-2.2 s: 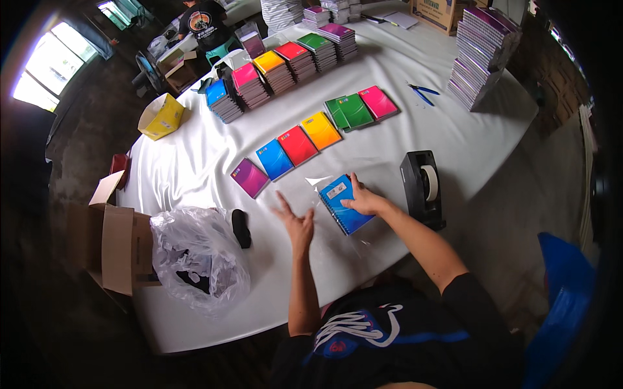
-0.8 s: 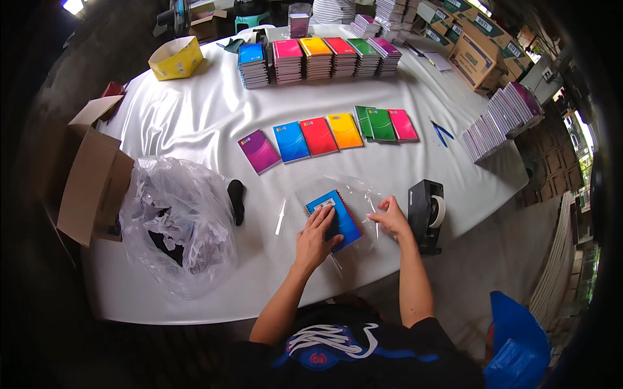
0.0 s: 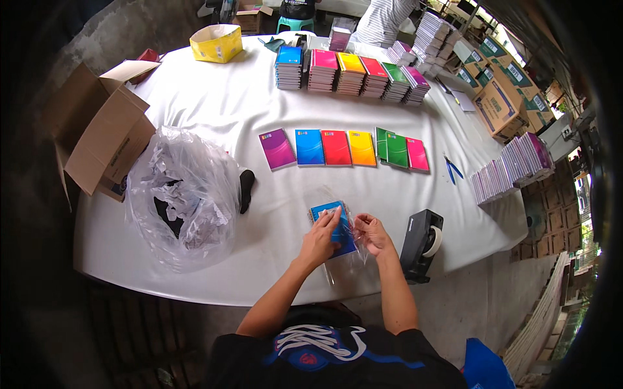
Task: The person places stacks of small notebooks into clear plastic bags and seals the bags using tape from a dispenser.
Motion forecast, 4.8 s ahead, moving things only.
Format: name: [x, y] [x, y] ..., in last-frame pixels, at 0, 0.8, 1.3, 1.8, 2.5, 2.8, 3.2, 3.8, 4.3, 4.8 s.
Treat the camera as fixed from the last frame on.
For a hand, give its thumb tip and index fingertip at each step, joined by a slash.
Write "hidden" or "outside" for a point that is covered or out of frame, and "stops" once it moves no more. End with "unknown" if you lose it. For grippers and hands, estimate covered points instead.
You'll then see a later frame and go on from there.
clear plastic wrapper: [346, 231] [338, 228] [330, 233] [326, 235] [340, 228] [342, 227] [339, 227] [328, 223] stops
black tape dispenser: [422, 245] [422, 245] [422, 245] [422, 245] [422, 245] [421, 247] [406, 241] stops
left hand: [336, 246]/[342, 210] [338, 247]/[345, 222] [343, 246]/[348, 224] [342, 248]/[342, 228] [338, 249]/[338, 228] [338, 249]/[338, 230] [338, 249]/[338, 230] [339, 249]/[338, 224] [338, 251]/[326, 219] [336, 250]/[331, 217]
right hand: [354, 221]/[355, 217] [364, 222]/[363, 212] [343, 193]/[340, 184] [353, 237]/[327, 214] [374, 266]/[380, 257] [401, 277]/[431, 279] [378, 260]/[414, 263] [357, 242]/[335, 219] [343, 238]/[341, 233] [335, 235]/[332, 231]

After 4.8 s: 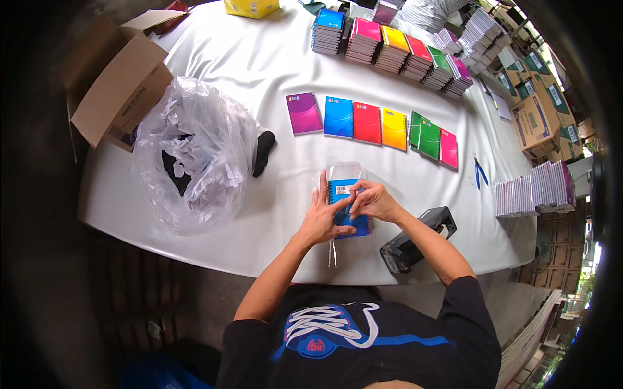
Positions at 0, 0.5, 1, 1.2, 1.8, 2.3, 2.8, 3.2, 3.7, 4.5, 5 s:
stack of small spiral notebooks with blue cover: [349, 207] [349, 207] [349, 207] [349, 207] [349, 207] [349, 207] [349, 207] [349, 207] [328, 214] [327, 224] [323, 225]
clear plastic wrapper: [348, 209] [322, 219] [320, 217] [320, 221] [325, 219] [323, 220] [326, 220] [323, 222] [329, 212] [330, 225] [325, 230]
left hand: [350, 232]/[351, 197] [318, 243]/[331, 208] [322, 230]/[322, 193] [320, 213]/[322, 197] [321, 223]/[330, 196] [321, 223]/[330, 196] [321, 222]/[330, 193] [320, 222]/[329, 190] [329, 252]/[283, 182] [322, 254]/[292, 206] [307, 251]/[330, 234]
right hand: [352, 216]/[350, 212] [326, 224]/[326, 221] [322, 225]/[311, 189] [321, 222]/[309, 177] [415, 260]/[417, 264] [396, 277]/[398, 278] [327, 212]/[327, 215] [315, 207]/[337, 205] [325, 231]/[362, 194] [357, 253]/[379, 214] [336, 258]/[337, 230]

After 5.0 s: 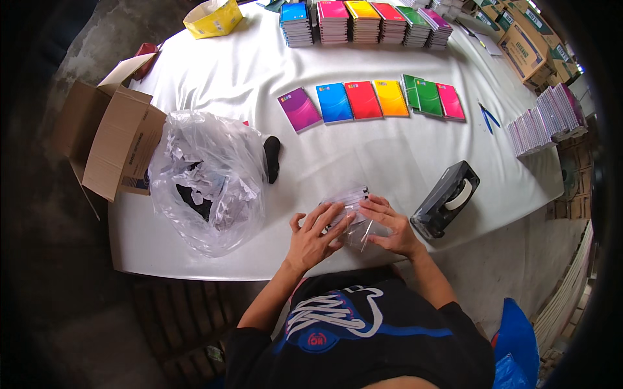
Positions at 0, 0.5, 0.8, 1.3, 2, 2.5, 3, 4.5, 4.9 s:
clear plastic wrapper: [349, 216] [347, 213] [348, 210] [349, 208] [350, 211] [350, 213] [349, 203] stops
left hand: [338, 240]/[354, 218] [335, 202]/[344, 191] [322, 169]/[330, 154] [324, 242]/[351, 210] [311, 242]/[354, 217] [307, 240]/[352, 217] [349, 215]/[348, 210] [343, 222]/[355, 214] [345, 221]/[357, 214]
right hand: [366, 240]/[359, 213] [366, 227]/[349, 213] [367, 222]/[351, 212] [440, 225]/[446, 219] [434, 237]/[436, 239] [349, 202]/[346, 150] [360, 221]/[356, 208] [444, 211]/[439, 216] [429, 235]/[427, 230]

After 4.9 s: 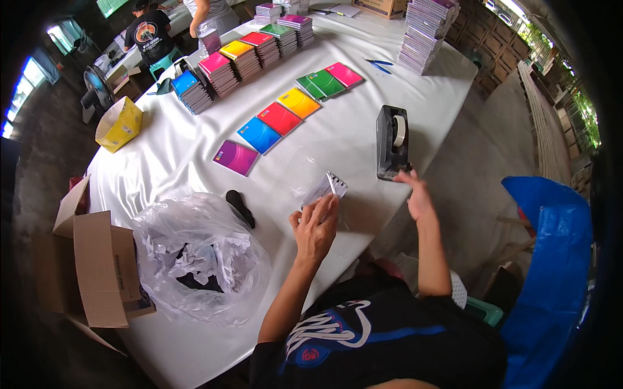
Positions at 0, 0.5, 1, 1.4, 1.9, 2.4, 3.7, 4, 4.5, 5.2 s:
stack of small spiral notebooks with blue cover: [322, 195] [324, 195] [325, 196] [327, 195] [330, 196] [328, 195] [327, 203] [322, 214] stops
clear plastic wrapper: [322, 195] [324, 194] [323, 195] [327, 194] [330, 195] [328, 194] [327, 203] [324, 217] stops
left hand: [332, 211]/[337, 198] [333, 210]/[326, 199] [336, 215]/[346, 203] [336, 218]/[357, 210] [334, 218]/[361, 213] [334, 220]/[351, 216] [340, 198]/[319, 156] [315, 247]/[287, 217] [340, 229]/[321, 213] [331, 246]/[322, 211]
right hand: [401, 175]/[397, 175] [353, 210]/[351, 215] [354, 191]/[356, 209] [359, 198]/[364, 214] [364, 202]/[367, 213] [373, 191]/[378, 205] [325, 237]/[338, 236] [337, 233]/[310, 189] [351, 214]/[332, 190] [362, 217]/[331, 217]

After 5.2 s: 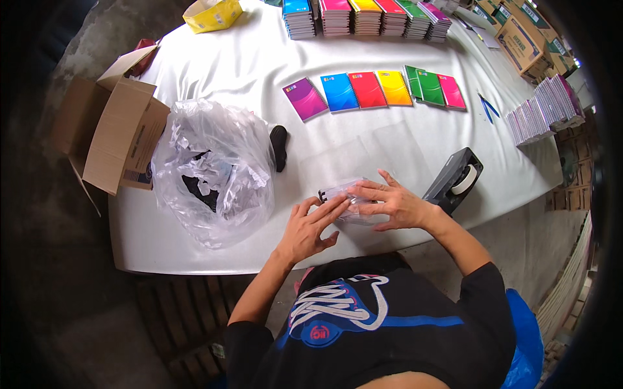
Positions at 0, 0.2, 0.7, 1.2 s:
left hand: [333, 235]/[347, 200] [326, 228]/[346, 195] [325, 229]/[351, 198] [316, 230]/[359, 204]
right hand: [378, 230]/[351, 211] [375, 228]/[353, 217] [393, 129]/[395, 121] [450, 197]/[443, 198]

